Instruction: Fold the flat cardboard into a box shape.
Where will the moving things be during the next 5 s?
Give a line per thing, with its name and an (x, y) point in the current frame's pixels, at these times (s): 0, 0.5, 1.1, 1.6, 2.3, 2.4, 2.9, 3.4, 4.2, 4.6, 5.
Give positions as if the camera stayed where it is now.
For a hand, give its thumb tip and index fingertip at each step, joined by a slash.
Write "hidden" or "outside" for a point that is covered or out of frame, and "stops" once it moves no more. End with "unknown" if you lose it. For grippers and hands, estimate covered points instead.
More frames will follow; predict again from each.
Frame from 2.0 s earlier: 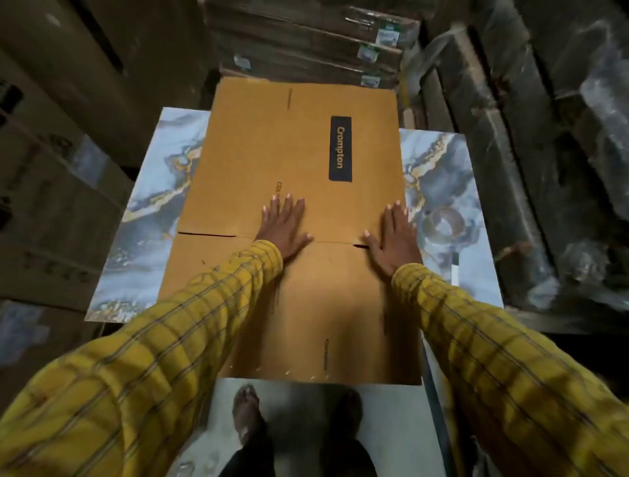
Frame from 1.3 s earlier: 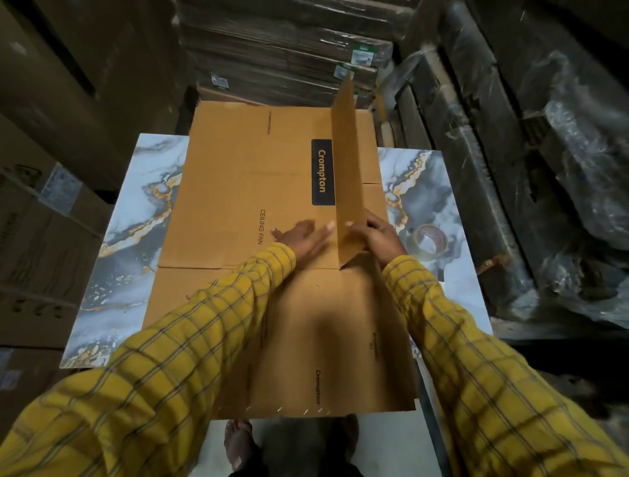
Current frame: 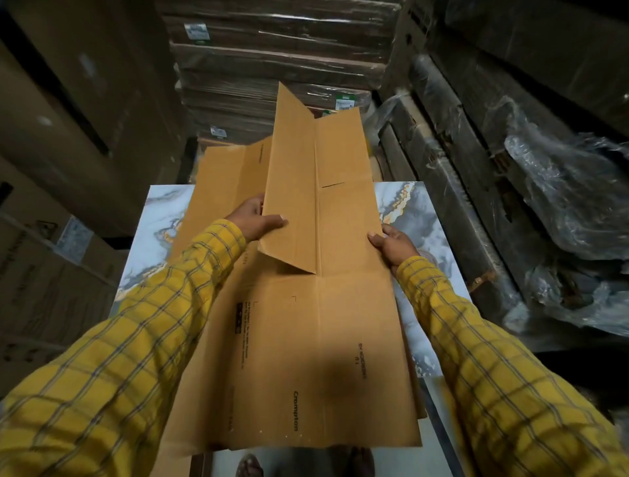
brown Crompton cardboard box: (305, 266) (305, 257) (285, 260) (278, 252) (273, 256) (277, 256) (292, 258) (286, 266) (288, 262) (295, 257) (296, 255)
left hand: (288, 220)/(279, 198) (297, 211)/(294, 176) (234, 219)/(221, 171) (217, 207)/(215, 176) (193, 223)/(175, 185) (196, 223)/(186, 187) (205, 210)/(196, 214) (235, 196)/(222, 198) (262, 243)/(229, 190) (256, 237)/(217, 184) (250, 221)/(217, 183)
right hand: (368, 235)/(372, 231) (353, 192)/(354, 188) (350, 185)/(354, 188) (295, 228)/(313, 188) (336, 237)/(334, 190) (339, 233)/(341, 191) (354, 195)/(369, 191) (325, 270)/(360, 228) (323, 222)/(370, 172) (308, 147)/(338, 105) (313, 187)/(328, 151)

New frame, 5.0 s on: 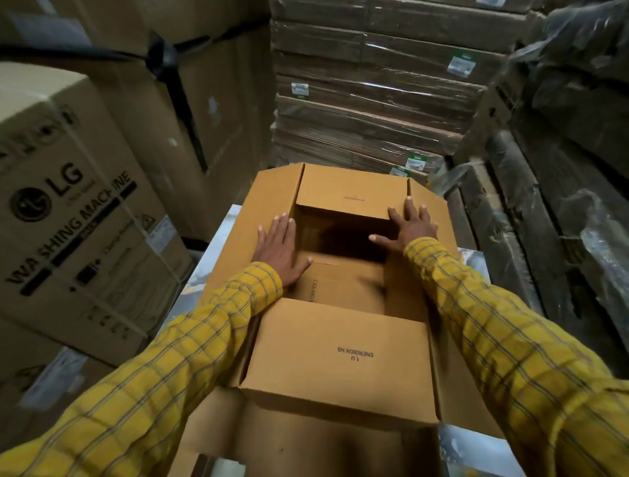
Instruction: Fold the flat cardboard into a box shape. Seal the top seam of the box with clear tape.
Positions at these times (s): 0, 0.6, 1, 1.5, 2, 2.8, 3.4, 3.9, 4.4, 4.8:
brown Crompton cardboard box: (342, 295) (339, 298) (350, 300) (355, 295) (357, 298) (338, 344) (338, 344) (335, 333) (329, 329) (339, 306)
roll of clear tape: (464, 343) (464, 343) (464, 343) (464, 343) (464, 343) (464, 343) (464, 343) (467, 341) (456, 324) (452, 232)
left hand: (310, 255)/(291, 218) (232, 236)/(221, 228) (282, 201)/(285, 184) (353, 280)/(331, 235) (346, 290)/(328, 240) (334, 327)/(322, 283) (358, 307)/(367, 275) (378, 294)/(374, 271) (377, 287)/(387, 266) (373, 235)/(377, 224)
right hand: (371, 237)/(392, 208) (370, 254)/(392, 215) (368, 256)/(391, 216) (400, 248)/(426, 227) (434, 259)/(480, 241) (339, 331)/(365, 298) (351, 341)/(378, 306) (435, 355)/(440, 348) (436, 338)/(443, 337) (452, 254)/(454, 252)

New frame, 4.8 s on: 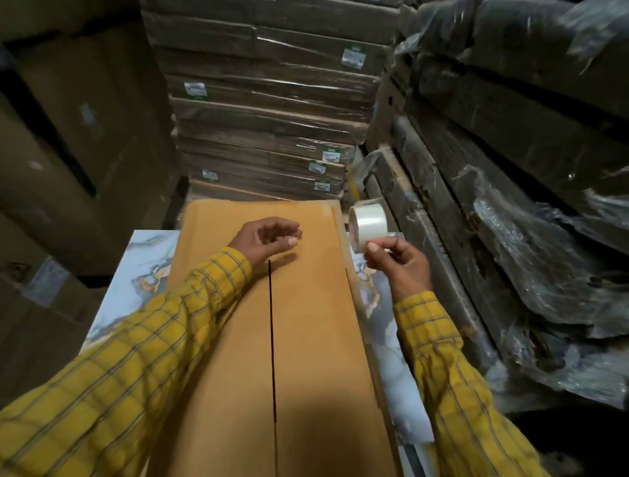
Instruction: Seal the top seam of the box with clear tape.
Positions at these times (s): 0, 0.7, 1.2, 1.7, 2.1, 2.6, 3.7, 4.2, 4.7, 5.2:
brown Crompton cardboard box: (272, 325) (273, 308) (273, 308) (273, 308) (273, 308) (273, 308) (279, 317) (281, 326) (276, 349) (277, 353)
roll of clear tape: (368, 227) (281, 220) (275, 223) (273, 234) (272, 242) (272, 239) (265, 263) (266, 277) (263, 296) (264, 321)
left hand: (292, 245)/(294, 231) (273, 204)/(273, 207) (269, 191)/(266, 199) (262, 192)/(257, 197) (267, 204)/(261, 205) (268, 196)/(271, 203) (254, 233)/(276, 215) (256, 242)/(280, 225) (251, 255)/(276, 239) (254, 268)/(280, 249)
right hand: (370, 250)/(372, 247) (284, 232)/(288, 227) (281, 200)/(285, 224) (264, 209)/(268, 228) (262, 216)/(267, 233) (264, 222)/(268, 240) (270, 236)/(275, 258) (264, 261)/(273, 270) (267, 280)/(270, 285) (275, 285)/(276, 309)

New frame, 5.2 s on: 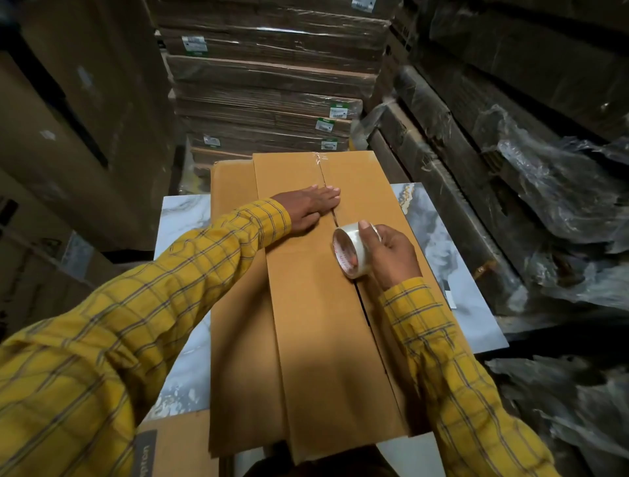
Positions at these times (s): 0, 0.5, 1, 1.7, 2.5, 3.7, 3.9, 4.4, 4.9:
brown Crompton cardboard box: (339, 290) (341, 292) (343, 293) (352, 307) (369, 335) (381, 359) (378, 347) (384, 321) (360, 230)
roll of clear tape: (355, 250) (362, 268) (376, 297) (392, 351) (418, 420) outside (405, 467) (423, 441) (385, 330)
left hand: (315, 214)/(336, 195) (319, 228)/(340, 207) (330, 252)/(348, 229) (347, 294)/(355, 264) (369, 361)/(384, 322) (409, 444)/(401, 343) (413, 431)/(408, 343) (411, 366)/(414, 307) (379, 278)/(385, 239)
right hand: (363, 217)/(357, 242) (368, 249)/(360, 257) (383, 270)/(375, 289) (396, 327)/(389, 340) (434, 401)/(418, 418) (404, 443)/(392, 448) (401, 439)/(391, 438) (424, 426)/(411, 414) (389, 329)/(380, 321)

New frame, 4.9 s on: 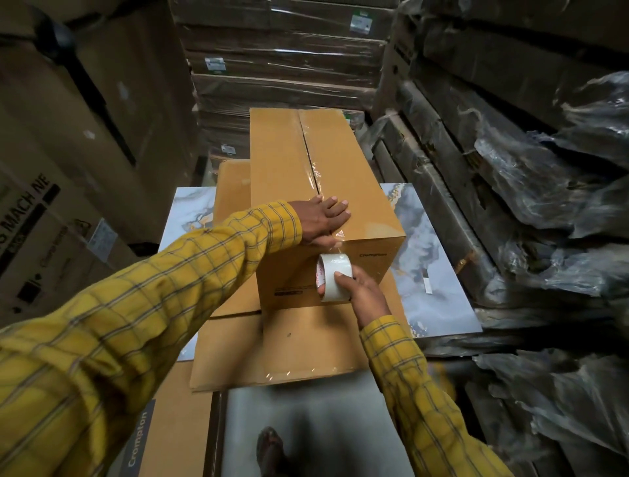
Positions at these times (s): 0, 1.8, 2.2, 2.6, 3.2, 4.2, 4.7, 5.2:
brown Crompton cardboard box: (319, 197) (314, 180) stops
roll of clear tape: (334, 277) (329, 260) (329, 260) (329, 260) (327, 259) (326, 271) (336, 257) (312, 210)
small cutter blade with white grip: (427, 281) (427, 281) (410, 270) (390, 257) (352, 231) (362, 252) (392, 257) (420, 261)
left hand: (336, 239)/(345, 209) (336, 227)/(339, 202) (335, 227)/(339, 201) (333, 230)/(335, 199) (329, 240)/(312, 244) (317, 253)/(316, 254) (322, 228)/(319, 230) (290, 184)/(291, 184)
right hand: (338, 277)/(332, 272) (370, 262)/(375, 269) unknown

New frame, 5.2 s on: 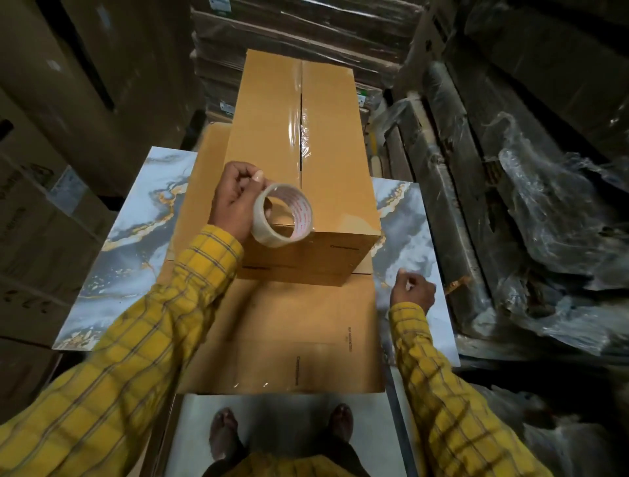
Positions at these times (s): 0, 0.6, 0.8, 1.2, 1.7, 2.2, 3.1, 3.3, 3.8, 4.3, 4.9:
brown Crompton cardboard box: (300, 167) (296, 173) (296, 170) (292, 177) (283, 198) stops
roll of clear tape: (282, 215) (276, 198) (275, 197) (248, 202) (225, 217) (199, 222) (191, 233) (193, 233) (195, 233) (196, 233) (211, 247)
small cutter blade with white grip: (407, 284) (391, 295) (385, 299) (371, 309) (371, 309) (371, 309) hidden hidden hidden hidden hidden
left hand: (260, 176)/(260, 177) (260, 159)/(259, 162) (258, 158)/(257, 163) (238, 166)/(237, 165) (208, 175)/(208, 175) (177, 194)/(170, 194) (133, 193)/(126, 201) (145, 198)/(139, 206) (152, 213)/(153, 219) (155, 201)/(153, 205) (166, 207)/(157, 206)
right hand: (401, 270)/(401, 281) (303, 243)/(336, 191) (291, 238)/(335, 193) (253, 247)/(313, 216) (202, 263)/(262, 239) (202, 226)/(208, 237) (160, 200)/(188, 221) (157, 196)/(186, 217) (150, 197)/(181, 217) (185, 195)/(195, 217) (205, 222)/(215, 238)

